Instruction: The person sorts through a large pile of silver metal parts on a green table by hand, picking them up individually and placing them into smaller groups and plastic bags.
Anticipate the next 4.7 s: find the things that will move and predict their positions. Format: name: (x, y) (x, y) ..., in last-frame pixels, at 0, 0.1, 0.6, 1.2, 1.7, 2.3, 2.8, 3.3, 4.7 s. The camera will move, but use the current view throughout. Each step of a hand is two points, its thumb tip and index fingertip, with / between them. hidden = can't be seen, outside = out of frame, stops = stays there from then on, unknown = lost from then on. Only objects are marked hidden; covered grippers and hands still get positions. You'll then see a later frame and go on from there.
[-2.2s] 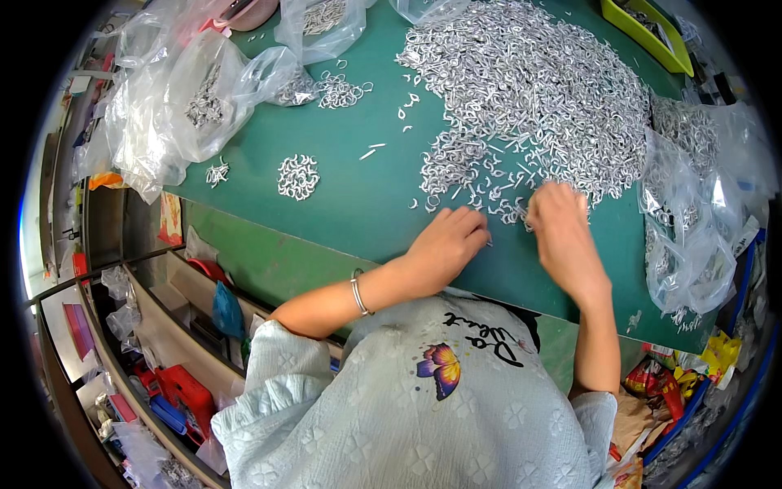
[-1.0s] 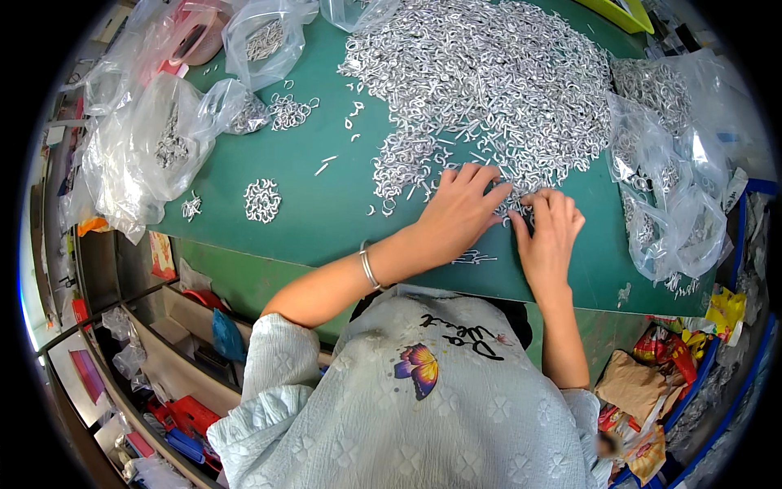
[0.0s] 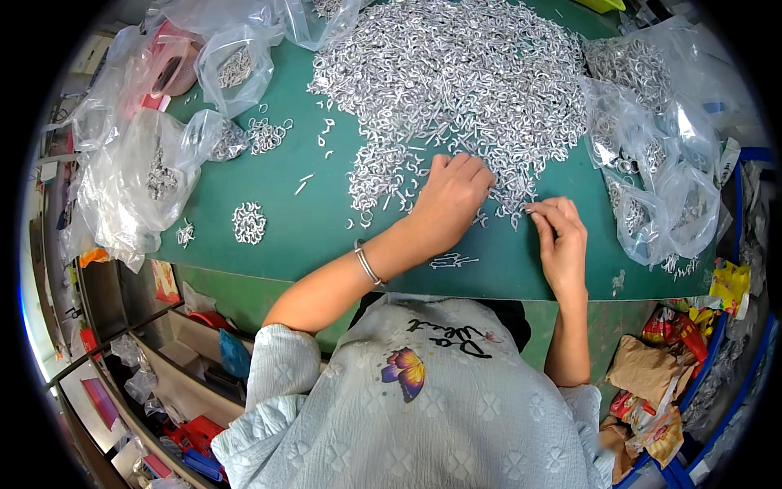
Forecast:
bunch of straight silver metal pins: (452, 262) (452, 262) (461, 267) (469, 273) (452, 266) stops
small batch of curved silver metal parts: (409, 181) (409, 181) (433, 185) (442, 190) (455, 193) (442, 189) (422, 185) (390, 183) (445, 192)
left hand: (481, 195)/(488, 187) (486, 194)/(492, 188) (472, 251)/(484, 240) (460, 278)/(469, 264) (415, 199)/(420, 173) (394, 165)/(395, 144) (374, 168)/(368, 156) (385, 216)/(387, 186) (412, 228)/(422, 185)
right hand: (533, 217)/(532, 209) (511, 235)/(512, 229) (505, 202)/(505, 187) (543, 200)/(547, 186) (538, 191)/(545, 184) (523, 188)/(525, 182) (486, 236)/(487, 231) (413, 197)/(400, 169) (492, 236)/(499, 190)

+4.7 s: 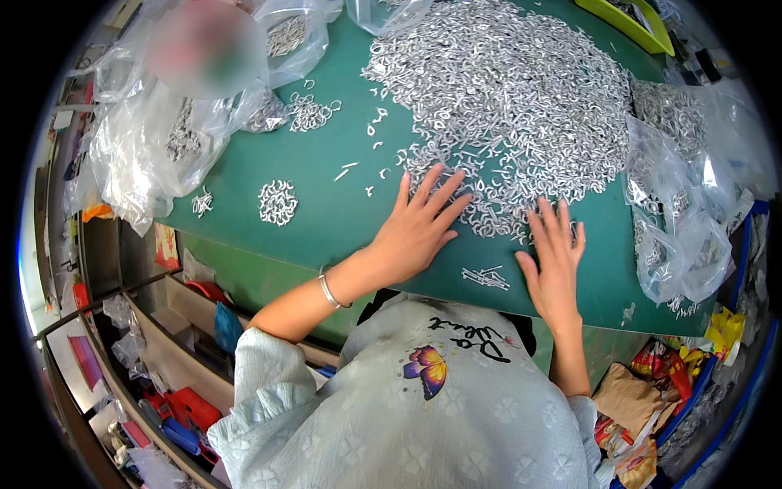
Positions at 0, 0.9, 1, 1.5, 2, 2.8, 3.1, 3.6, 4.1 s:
left hand: (447, 233)/(466, 192) (464, 235)/(471, 187) (463, 236)/(475, 191) (461, 236)/(477, 195) (446, 225)/(465, 188) (468, 289)/(483, 265) (479, 294)/(494, 273) (494, 243)/(504, 229) (510, 260)/(519, 252)
right hand: (522, 253)/(538, 211) (485, 246)/(500, 195) (490, 250)/(499, 201) (532, 233)/(536, 206) (532, 240)/(538, 210) (505, 278)/(513, 259) (512, 242)/(517, 228) (515, 241)/(516, 231) (518, 264)/(525, 248)

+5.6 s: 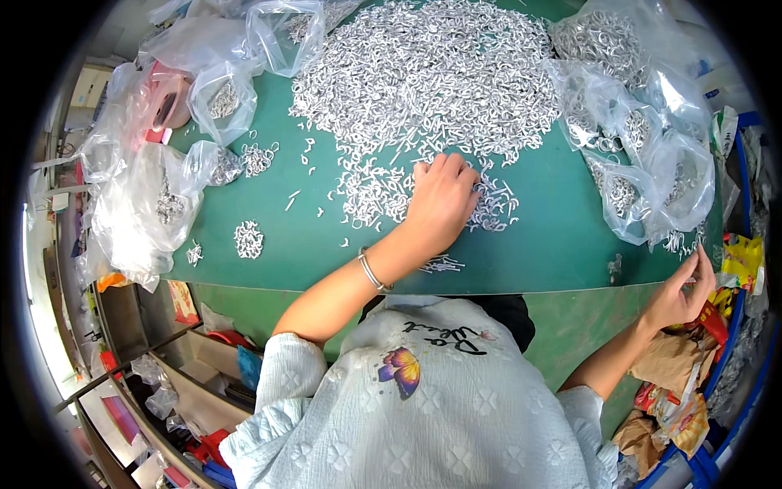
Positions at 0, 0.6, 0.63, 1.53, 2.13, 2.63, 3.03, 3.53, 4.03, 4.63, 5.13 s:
small batch of curved silver metal parts: (409, 196) (409, 196) (409, 196) (409, 196) (414, 187) (426, 190) (407, 194) (403, 200) (368, 202) stops
small silver metal ring: hidden (481, 209) (481, 209) (245, 154) hidden hidden hidden hidden hidden hidden hidden
left hand: (474, 196)/(477, 182) (472, 202)/(475, 208) (471, 205)/(475, 210) (256, 154)/(250, 149) (447, 235)/(456, 199) (429, 206)/(434, 184) (398, 198)/(398, 174) (397, 212)/(399, 192) (400, 193)/(398, 189) (407, 216)/(409, 196) (359, 187)/(352, 174)
right hand: (694, 254)/(699, 246) (487, 219)/(487, 198) (486, 218)/(486, 200) (480, 223)/(479, 216) (482, 216)/(487, 198) (466, 190)/(468, 171) (458, 183)/(458, 173) (468, 181)/(467, 174) (474, 175)/(471, 168) (456, 199)/(433, 203) (424, 179)/(424, 165)

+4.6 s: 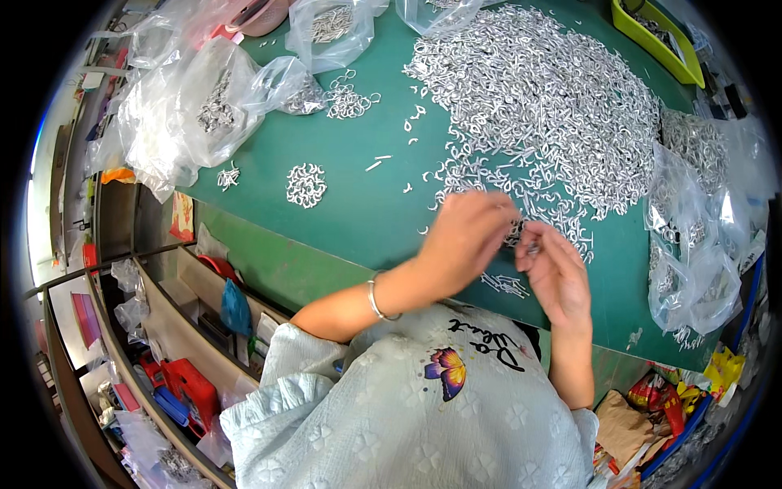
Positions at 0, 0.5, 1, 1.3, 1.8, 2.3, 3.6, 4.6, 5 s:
left hand: (498, 228)/(514, 213) (451, 176)/(449, 161) (449, 192)/(454, 182) (447, 171)/(459, 157) (483, 180)/(483, 166) (483, 174)/(481, 165) (478, 178)/(476, 173) (483, 257)/(501, 244) (445, 223)/(441, 215)
right hand: (549, 233)/(527, 227) (517, 196)/(523, 184) (515, 191)/(524, 181) (508, 191)/(522, 182) (503, 189)/(517, 186) (539, 168)/(531, 168) (516, 158)/(511, 166) (559, 241)/(550, 258) (610, 245)/(602, 261)

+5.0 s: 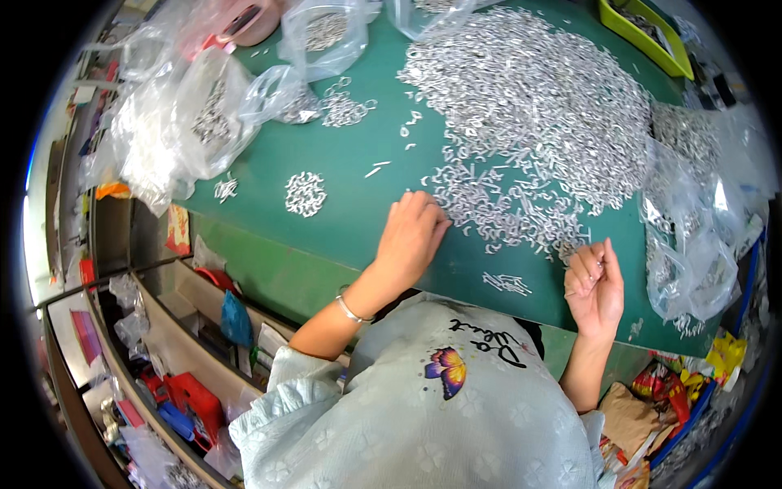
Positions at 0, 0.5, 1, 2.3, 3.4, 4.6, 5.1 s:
bunch of straight silver metal pins: (507, 284) (507, 284) (507, 284) (507, 284) (507, 284) (459, 306) (427, 314)
left hand: (445, 227)/(441, 219) (443, 229)/(439, 216) (397, 178)/(401, 175) (488, 259)/(501, 242) (467, 249)/(478, 233) (471, 266)/(508, 284) (439, 288)/(449, 308)
right hand: (608, 240)/(600, 256) (631, 263)/(620, 259) (603, 249)/(586, 239) (576, 271)/(574, 275) (705, 223)/(686, 213) (478, 341)/(468, 320) (559, 281)/(559, 267)

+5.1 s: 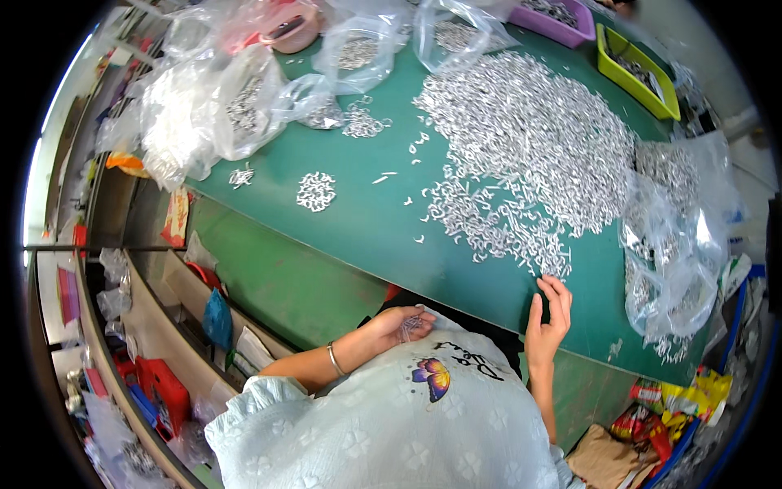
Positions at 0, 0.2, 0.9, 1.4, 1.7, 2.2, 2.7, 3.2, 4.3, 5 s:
bunch of straight silver metal pins: (412, 324) (409, 318) (401, 297) hidden hidden hidden hidden hidden hidden hidden
left hand: (426, 301)/(433, 321) (421, 311)/(422, 326) (406, 273)/(422, 272) (416, 31)/(430, 39) (435, 64)/(443, 61) (446, 260)/(465, 230) (460, 284)/(476, 255) (470, 282)/(483, 262) (495, 286)/(510, 270) (501, 283)/(516, 272)
right hand: (540, 297)/(541, 283) (547, 290)/(547, 277) (551, 289)/(551, 277) (552, 290)/(553, 278) (552, 292)/(557, 281) (470, 296)/(486, 252) (503, 294)/(514, 267) (503, 276)/(506, 266) (554, 273)/(554, 270) (555, 282)/(562, 274)

